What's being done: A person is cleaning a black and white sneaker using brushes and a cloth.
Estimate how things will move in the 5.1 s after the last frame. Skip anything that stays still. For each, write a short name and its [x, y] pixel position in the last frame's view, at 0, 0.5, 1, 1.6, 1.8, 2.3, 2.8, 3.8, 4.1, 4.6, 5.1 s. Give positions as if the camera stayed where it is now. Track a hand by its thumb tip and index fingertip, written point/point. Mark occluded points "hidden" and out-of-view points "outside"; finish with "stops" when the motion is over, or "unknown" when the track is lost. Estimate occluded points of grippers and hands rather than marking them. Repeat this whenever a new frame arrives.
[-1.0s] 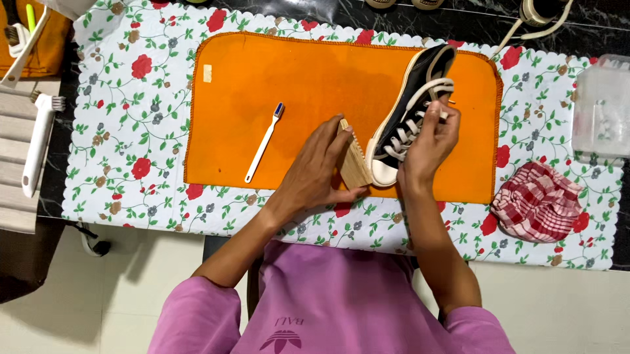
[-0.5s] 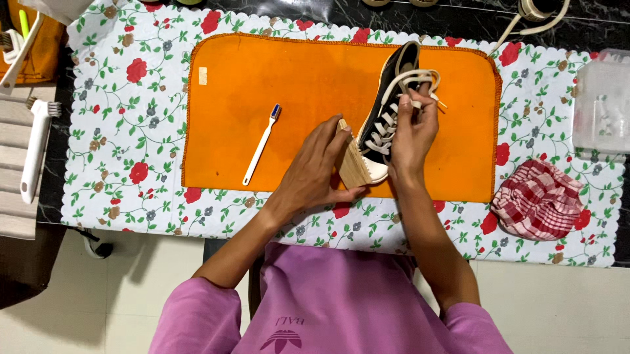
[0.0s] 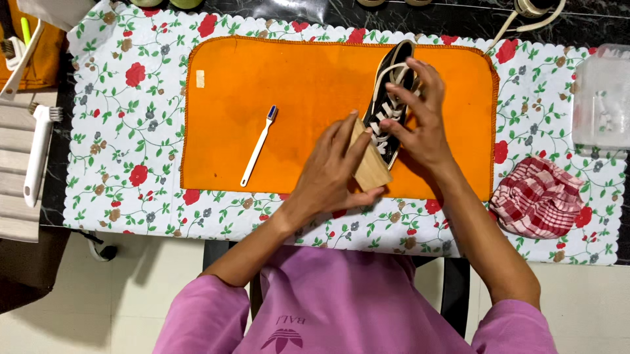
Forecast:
wooden scrub brush: [368, 157] [363, 138] [363, 147] [379, 174] [360, 140] [358, 141] [356, 141] [366, 152] [353, 141] [349, 137] [351, 142]
left hand: [386, 191]/[369, 130] [380, 166]/[368, 113] [381, 178]/[368, 120] [390, 199]/[387, 143] [378, 174]/[364, 118] [375, 171]/[359, 115] [375, 174]/[359, 118] [383, 185]/[369, 129] [372, 174]/[358, 120] stops
right hand: [381, 120]/[389, 86] [375, 119]/[367, 111] [376, 118]/[368, 113] [376, 118]/[369, 112] [377, 119]/[370, 113] [386, 111]/[383, 100] [374, 116]/[365, 108] stops

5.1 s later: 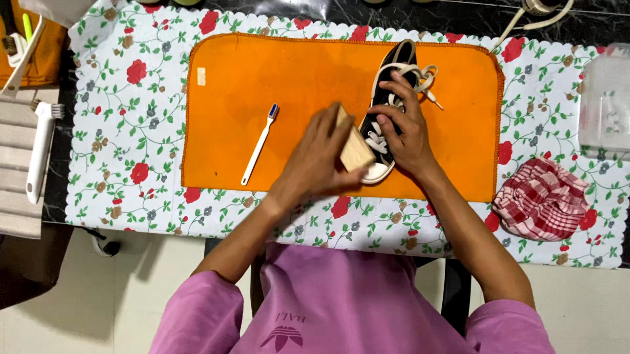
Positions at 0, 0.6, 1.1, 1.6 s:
wooden scrub brush: [352, 142] [366, 173] stops
left hand: [369, 175]/[356, 119] [375, 209]/[378, 150] stops

